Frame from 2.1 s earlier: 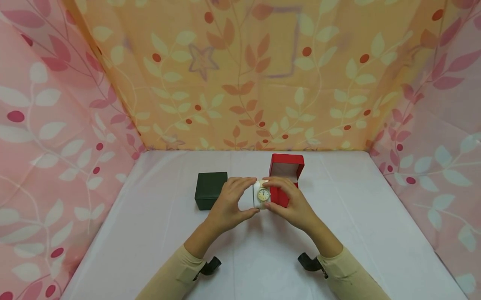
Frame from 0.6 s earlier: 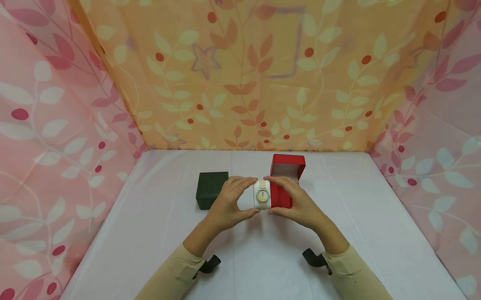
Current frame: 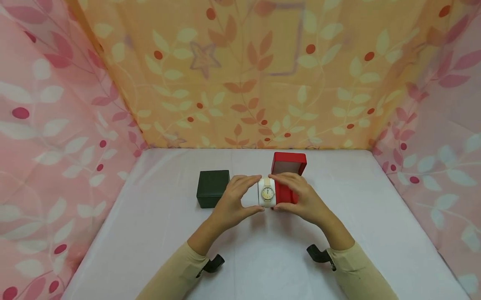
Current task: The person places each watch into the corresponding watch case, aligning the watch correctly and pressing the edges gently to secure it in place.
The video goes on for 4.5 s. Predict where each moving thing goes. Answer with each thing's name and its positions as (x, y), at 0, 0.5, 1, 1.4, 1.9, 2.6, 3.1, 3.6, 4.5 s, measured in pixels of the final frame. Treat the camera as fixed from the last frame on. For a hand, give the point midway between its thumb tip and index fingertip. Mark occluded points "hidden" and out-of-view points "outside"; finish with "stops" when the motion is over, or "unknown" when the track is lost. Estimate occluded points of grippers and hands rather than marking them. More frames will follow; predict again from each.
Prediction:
gold watch on white cushion: (267, 193) (279, 188) (286, 184) (288, 184) (288, 185) (289, 186) (289, 188) stops
left hand: (262, 195) (274, 188) (281, 184) (284, 185) (284, 185) (285, 187) (284, 189) stops
right hand: (273, 194) (284, 188) (292, 186) (294, 186) (293, 185) (293, 186) (293, 189) stops

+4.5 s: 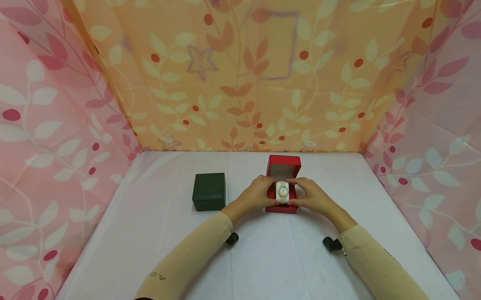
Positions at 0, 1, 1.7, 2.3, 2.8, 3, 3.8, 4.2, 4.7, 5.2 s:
left hand: (279, 193) (279, 195) (278, 194) (278, 194) (278, 195) (274, 190) (265, 175) (266, 166) (270, 161) (271, 160)
right hand: (287, 193) (287, 194) (286, 195) (287, 195) (287, 194) (290, 194) (302, 187) (306, 178) (304, 166) (300, 163)

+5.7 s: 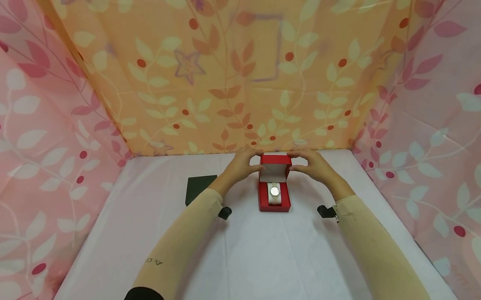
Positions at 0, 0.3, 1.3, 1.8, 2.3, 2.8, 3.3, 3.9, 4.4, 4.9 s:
left hand: (263, 160) (263, 161) (264, 166) (264, 168) (264, 172) (264, 175) (264, 177) (264, 180) (264, 184) (264, 186)
right hand: (288, 162) (288, 162) (289, 166) (290, 169) (291, 173) (291, 175) (291, 179) (290, 181) (291, 184) (291, 186)

